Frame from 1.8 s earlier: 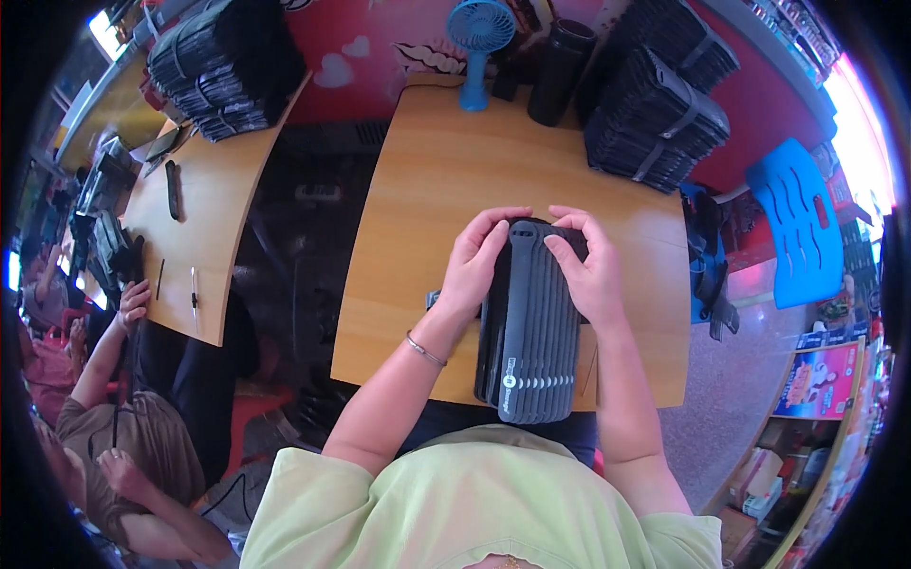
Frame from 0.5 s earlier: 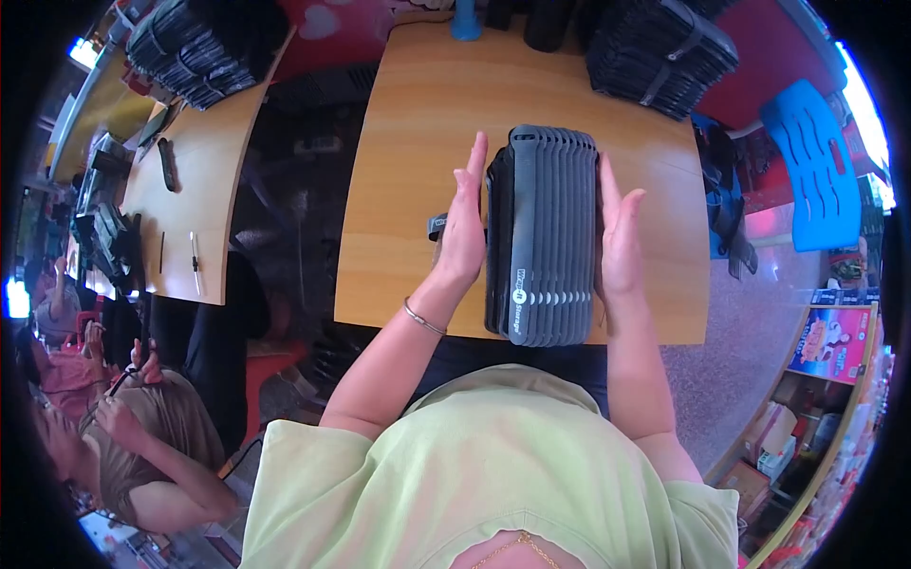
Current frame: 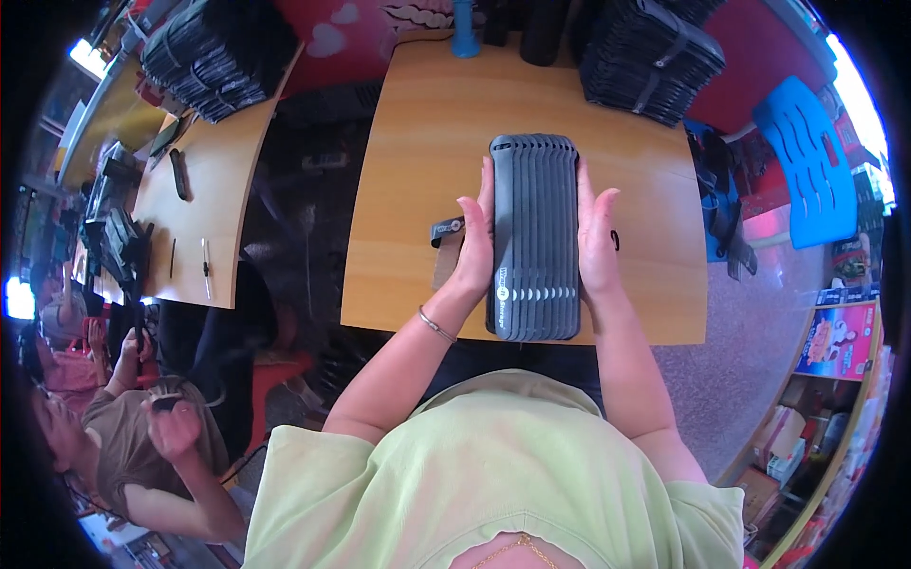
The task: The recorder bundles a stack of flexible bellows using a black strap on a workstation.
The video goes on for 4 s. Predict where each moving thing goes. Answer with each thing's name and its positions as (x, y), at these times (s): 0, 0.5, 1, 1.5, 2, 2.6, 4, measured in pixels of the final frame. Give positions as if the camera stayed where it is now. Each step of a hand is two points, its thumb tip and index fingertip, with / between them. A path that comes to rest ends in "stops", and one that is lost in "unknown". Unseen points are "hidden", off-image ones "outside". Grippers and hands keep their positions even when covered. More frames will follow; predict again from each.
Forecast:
thin wooden stick: (611, 275) (611, 275) (611, 275) (611, 275) (611, 275) (611, 275) (636, 240)
left hand: (461, 189)/(492, 159) (453, 192)/(487, 160) (453, 197)/(498, 169) (441, 188)/(466, 150) (461, 177)/(492, 133) (486, 184)/(471, 128) (547, 241)/(560, 198)

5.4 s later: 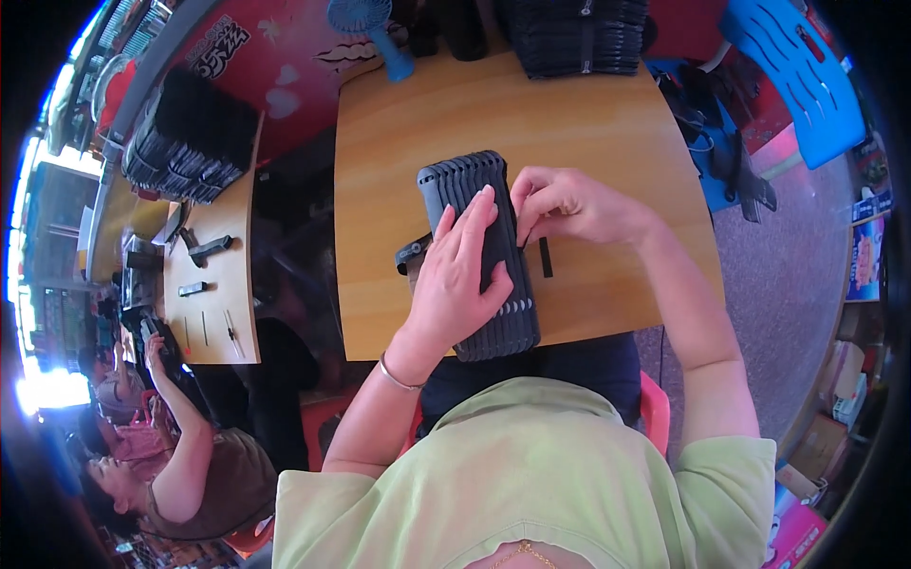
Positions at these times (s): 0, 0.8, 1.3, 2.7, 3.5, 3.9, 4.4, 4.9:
black strap with logo: (413, 253) (414, 253) (413, 256) (417, 249) (429, 266) (411, 255) (474, 278) (480, 269)
small brown ridged block: (414, 276) (414, 276) (414, 276) (420, 278) (359, 259) stops
left hand: (499, 262)/(491, 185) (503, 264)/(493, 185) (506, 273)/(478, 183) (432, 294)/(393, 246) (417, 246)/(414, 233) (401, 261)/(403, 257) (455, 273)/(453, 271) (460, 270)/(464, 261)
right hand: (537, 236)/(528, 237) (515, 250)/(511, 235) (524, 280)/(489, 254) (486, 331)/(485, 259) (487, 328)/(484, 260) (488, 329)/(481, 261) (489, 331)/(488, 273) (480, 297)/(501, 260)

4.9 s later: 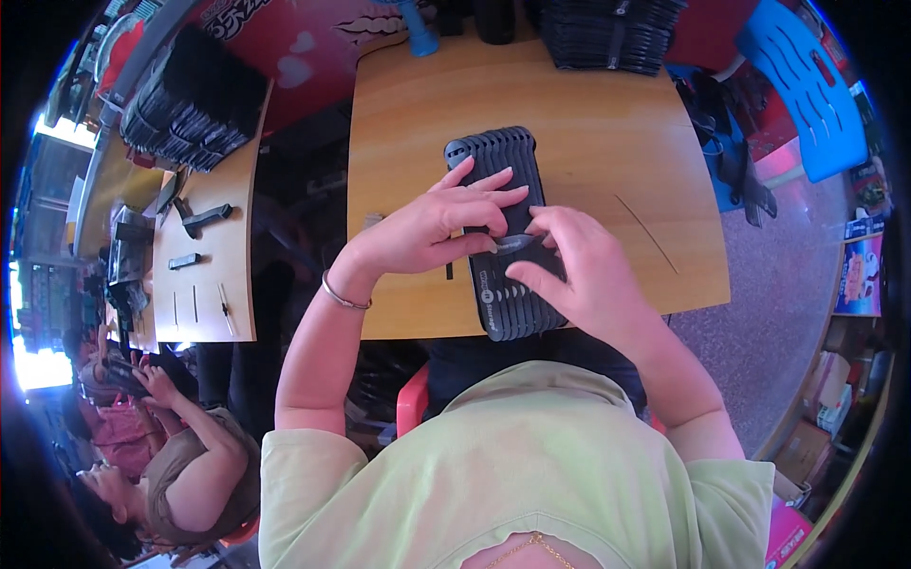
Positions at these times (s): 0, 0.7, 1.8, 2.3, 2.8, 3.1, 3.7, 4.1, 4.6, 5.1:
stack of black flexible bellows: (505, 232) (494, 236) (501, 250) (510, 259) (507, 257) stops
black strap with logo: (512, 243) (483, 261) (504, 275) (503, 315) (477, 334) (479, 334) (500, 319) (490, 338) (477, 343) (485, 338)
left hand: (491, 243)/(497, 234) (470, 243)/(496, 220) (489, 263)/(492, 202) (482, 293)/(499, 200) (485, 279)/(497, 197) stops
right hand: (517, 270)/(538, 234) (508, 245)/(527, 231) (536, 251)/(561, 241) (519, 352)/(522, 339) (503, 404)/(502, 398) (495, 401)/(498, 384) (540, 400)/(530, 392) (520, 413)/(509, 405) (499, 413)/(490, 406) (511, 401)/(502, 388)

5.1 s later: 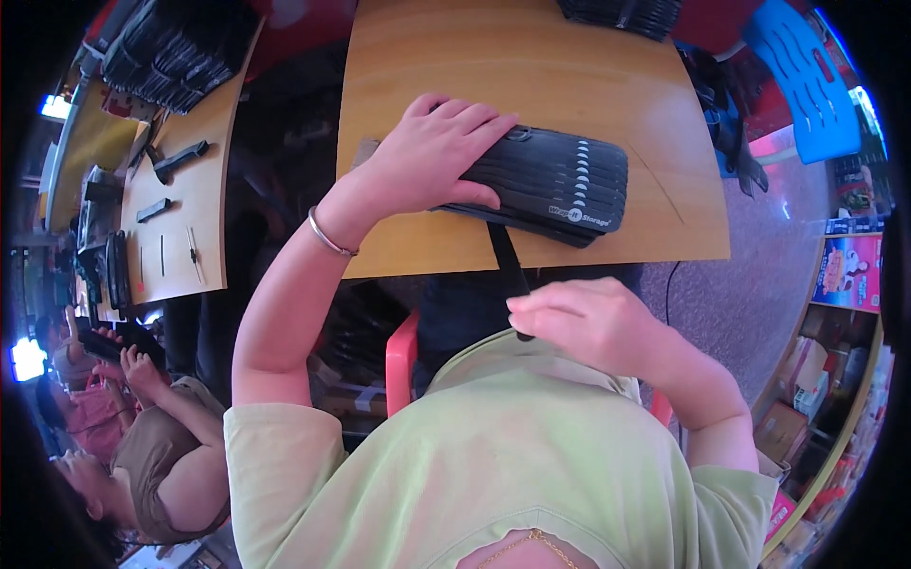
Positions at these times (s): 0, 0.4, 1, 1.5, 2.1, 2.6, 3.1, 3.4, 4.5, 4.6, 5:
stack of black flexible bellows: (524, 176) (527, 181) (527, 183) (526, 181) (531, 184) (531, 186) (527, 190) (514, 183) (584, 133) (586, 95) (547, 69)
black strap with logo: (507, 262) (517, 205) (523, 170) (525, 175) (524, 180) (522, 183) (516, 181) (516, 179) (595, 154) (588, 119) (552, 68)
left hand: (500, 197)/(519, 113) (498, 200)/(523, 115) (497, 206)/(515, 116) (496, 210)/(520, 92) (497, 212)/(524, 97) (495, 219)/(522, 106) (508, 216)/(532, 107) (490, 232)/(463, 178) (538, 199)/(518, 115) (512, 153)/(465, 82) (533, 105)/outside
right hand: (539, 335)/(530, 319) (550, 187)/(548, 174) (533, 123)/(540, 120) (528, 126)/(536, 122) (524, 130)/(535, 119) (517, 128)/(508, 137) (517, 128)/(504, 145) (526, 120)/(511, 163) (634, 143)/(614, 65) (627, 97)/(609, 35) (556, 107)/(542, 14)

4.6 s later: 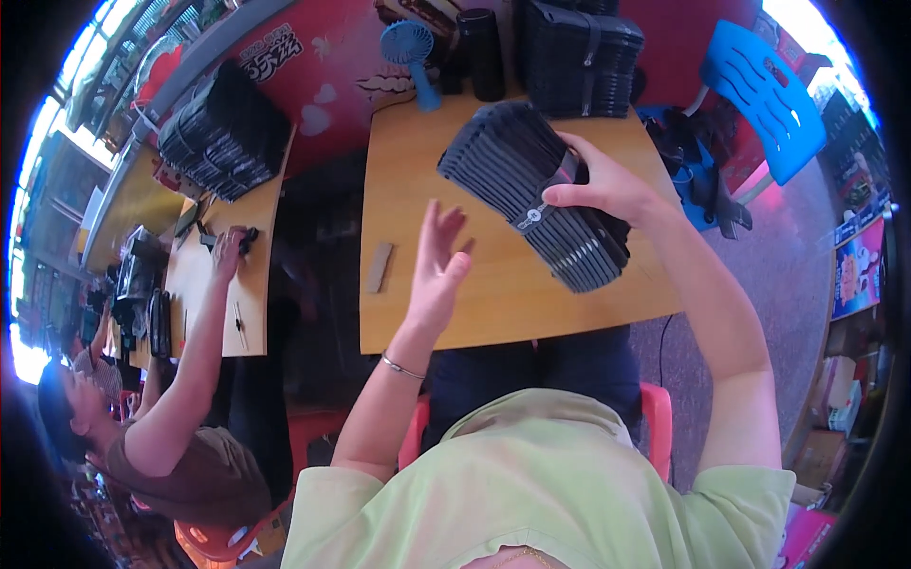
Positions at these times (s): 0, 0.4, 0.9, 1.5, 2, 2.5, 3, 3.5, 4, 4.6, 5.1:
stack of black flexible bellows: (534, 195) (513, 175) (518, 175) (510, 172) (510, 172) (511, 165) (515, 158) (521, 118) (516, 142) (636, 128) (704, 184)
black strap with logo: (535, 215) (515, 174) (507, 182) (506, 169) (506, 169) (506, 163) (509, 156) (531, 138) (521, 168) (657, 193) hidden
left hand: (465, 252)/(446, 198) (501, 209)/(445, 120) (493, 219)/(489, 131) (422, 211)/(392, 174) (417, 259)/(397, 227) (460, 196)/(443, 175) (469, 175)/(448, 151) (464, 92)/(388, 63) (505, 168)/(498, 138) (650, 188)/(643, 159) (604, 49)/outside
right hand: (547, 195)/(549, 139) (524, 206)/(506, 127) (494, 198)/(504, 135) (610, 208)/(620, 189) (624, 241)/(641, 211) (559, 190)/(585, 119) (564, 161)/(584, 123) (610, 143)/(563, 146) (614, 170)/(564, 159) (717, 188)/(664, 159) (735, 215)/(706, 186)

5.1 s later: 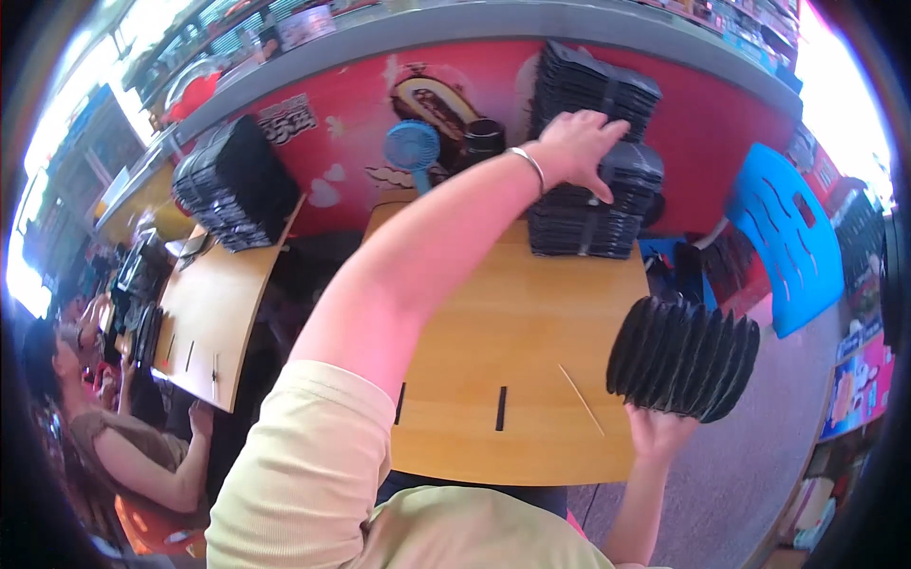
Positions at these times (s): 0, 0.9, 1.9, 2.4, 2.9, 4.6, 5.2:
stack of black flexible bellows: (682, 358) (662, 388) (583, 314) stops
strapped bundle of black bellows: (604, 171) (597, 169) (601, 164) (597, 165) (592, 162) (591, 169) (582, 169)
left hand: (607, 193)/(624, 120) (581, 185)/(598, 130) (602, 223)/(601, 214) (584, 248)/(604, 223) (584, 255)/(604, 223) (586, 117)/(576, 111) (583, 101)/(564, 111)
right hand: (709, 391)/(686, 355) (691, 369)/(667, 330) (672, 181)/(662, 195) (649, 149)/(637, 178) (651, 139)/(641, 167) (657, 156)/(639, 169) (644, 162)/(640, 174)

